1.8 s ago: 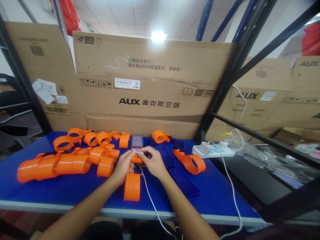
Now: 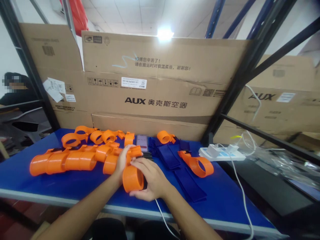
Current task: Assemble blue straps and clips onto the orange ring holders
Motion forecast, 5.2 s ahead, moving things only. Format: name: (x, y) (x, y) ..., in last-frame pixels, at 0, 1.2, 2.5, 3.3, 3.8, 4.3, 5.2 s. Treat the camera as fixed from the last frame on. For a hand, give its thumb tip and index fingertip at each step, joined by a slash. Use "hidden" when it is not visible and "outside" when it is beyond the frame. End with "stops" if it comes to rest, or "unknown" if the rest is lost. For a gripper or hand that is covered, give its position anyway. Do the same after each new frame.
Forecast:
orange ring holder: (133, 177) (117, 163) hidden (100, 164) stops
orange ring holder: (57, 163) hidden (104, 186) (127, 189) (137, 183) (136, 183) (152, 178)
orange ring holder: (39, 165) hidden (89, 193) hidden hidden hidden (111, 177)
black clip: hidden hidden (129, 159) (146, 166) (153, 160) (152, 157) (150, 147)
right hand: (131, 196)/(131, 164) (112, 171)/(118, 153) (113, 167)/(112, 162) (139, 166)/(137, 158) (147, 159)/(144, 152) (145, 158)/(142, 149) (149, 149)/(149, 142)

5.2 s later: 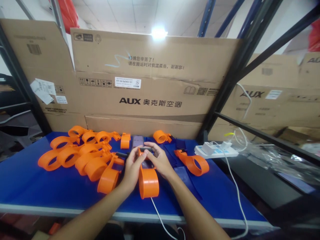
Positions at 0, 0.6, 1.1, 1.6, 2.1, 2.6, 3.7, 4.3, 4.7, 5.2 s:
orange ring holder: (149, 181) (142, 186) (141, 191) (141, 191) (141, 191) (140, 191) (141, 196) (141, 196) (142, 196) (144, 197)
black clip: (146, 149) (138, 151) (140, 155) (140, 155) (140, 155) (138, 152) (144, 157) stops
left hand: (145, 153)/(143, 147) (137, 154)/(137, 154) (141, 157)/(141, 157) (141, 157)/(141, 156) (141, 158)/(141, 156) (137, 155)/(137, 155) (143, 159)/(143, 160) (143, 160)/(142, 160) (146, 161)/(145, 160) (145, 160)/(143, 164)
right hand: (145, 151)/(145, 143) (146, 159)/(146, 156) (147, 164)/(147, 169) (148, 164)/(145, 169) (148, 164)/(143, 166) (146, 165)/(145, 170) (188, 168)/(186, 164) (180, 166)/(183, 161) (152, 168)/(152, 156) (151, 167)/(150, 157)

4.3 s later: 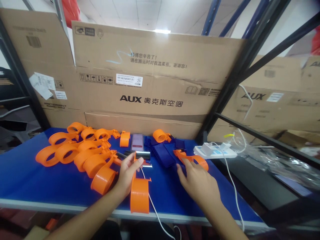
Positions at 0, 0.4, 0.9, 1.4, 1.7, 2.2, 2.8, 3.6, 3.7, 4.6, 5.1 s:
orange ring holder: (139, 193) (140, 193) (142, 195) (143, 196) (143, 193) (146, 193) (145, 195) (141, 196) (143, 197) (144, 194) (144, 205)
black clip: (143, 155) (144, 155) (142, 157) (142, 157) (140, 154) (139, 155) (140, 156) (140, 156) (142, 158) (140, 156) (152, 150)
left hand: (143, 157)/(142, 158) (145, 158)/(144, 158) (145, 158)/(142, 161) (146, 158)/(143, 160) (142, 155)/(140, 160) (143, 154)/(141, 159) (144, 155)/(141, 160) (146, 157)/(143, 159) (146, 158)/(143, 159) (145, 155)/(141, 158) (144, 158)/(147, 166)
right hand: (179, 165)/(182, 160) (151, 165)/(152, 154) (151, 164)/(149, 155) (151, 165)/(149, 155) (149, 164)/(147, 152) (152, 163)/(147, 154) (151, 165)/(147, 157) (154, 161)/(150, 161) (157, 150)/(154, 155) (146, 145)/(141, 144) (155, 152)/(153, 149)

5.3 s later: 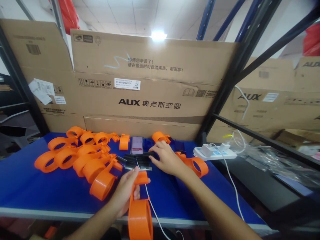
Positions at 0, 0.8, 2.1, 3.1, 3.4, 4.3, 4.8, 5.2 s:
orange ring holder: (140, 217) (137, 217) (134, 217) (157, 207) (155, 199) (108, 171) (115, 153) (106, 150)
orange ring holder: (102, 185) (102, 185) (102, 185) (102, 185) (105, 185) (63, 183) (74, 183) (79, 184)
left hand: (139, 166)/(143, 174) (131, 162)/(138, 172) (130, 163)/(133, 171) (132, 189)/(137, 172) (108, 192)/(115, 173) (56, 187)/(62, 170) (71, 183)/(78, 167) (74, 184)/(82, 168)
right hand: (151, 155)/(150, 152) (140, 167)/(140, 168) (159, 161)/(159, 164) (159, 238)/(145, 185) (159, 225)/(148, 176) (105, 188)/(105, 163) (111, 157)/(106, 141) (116, 147)/(113, 143)

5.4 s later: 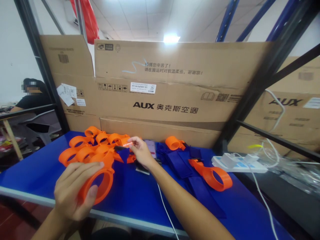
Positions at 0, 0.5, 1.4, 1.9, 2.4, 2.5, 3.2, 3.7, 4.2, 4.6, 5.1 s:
orange ring holder: (98, 183) (98, 184) (138, 174) (155, 178) (150, 179) (150, 180) (151, 180) (152, 180) (149, 180) (149, 179) (148, 183)
black clip: hidden hidden (149, 145) (155, 147) (151, 149) (151, 149) (152, 149) (152, 149) (150, 147) (147, 147) (151, 152)
left hand: (94, 182)/(101, 168) (95, 183)/(103, 169) (145, 180)/(145, 160) (156, 149)/(156, 147) (151, 151)/(151, 151) (151, 151)/(151, 151) (152, 152)/(151, 151) (152, 152)/(151, 151) (149, 149)/(150, 148) (145, 148)/(148, 147) (151, 152)/(150, 152)
right hand: (129, 145)/(128, 141) (124, 145)/(124, 145) (148, 154)/(147, 145) (157, 155)/(158, 146) (157, 159)/(157, 164) (157, 159)/(156, 164) (158, 159)/(159, 168) (159, 159)/(161, 168) (157, 158)/(153, 161) (157, 159)/(154, 160) (186, 157)/(183, 149)

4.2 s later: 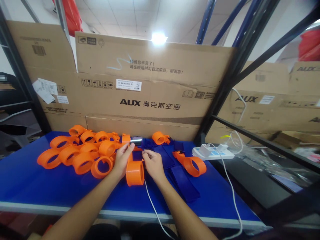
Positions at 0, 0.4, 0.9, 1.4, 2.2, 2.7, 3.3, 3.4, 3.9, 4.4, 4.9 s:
orange ring holder: (135, 172) (135, 172) (134, 175) (136, 176) (136, 178) (136, 178) (136, 176) (135, 176) (133, 179) (136, 180) (136, 178)
black clip: (136, 142) (133, 142) (137, 146) (139, 146) (137, 149) (137, 148) (134, 149) (134, 150) stops
left hand: (134, 143)/(137, 142) (131, 143)/(134, 142) (136, 146)/(137, 146) (138, 147)/(137, 147) (140, 148)/(138, 149) (141, 149)/(138, 149) (135, 145)/(135, 155) (136, 145)/(135, 156) (140, 147)/(138, 155) (139, 149)/(138, 150) (138, 148)/(136, 150)
right hand: (143, 151)/(140, 154) (143, 152)/(141, 154) (169, 149)/(167, 142) (164, 146)/(166, 139) (143, 156)/(141, 143) (144, 155)/(141, 143) (144, 154)/(141, 144) (144, 155)/(141, 144) (146, 153)/(141, 144) (153, 146)/(151, 146) (156, 146)/(153, 145)

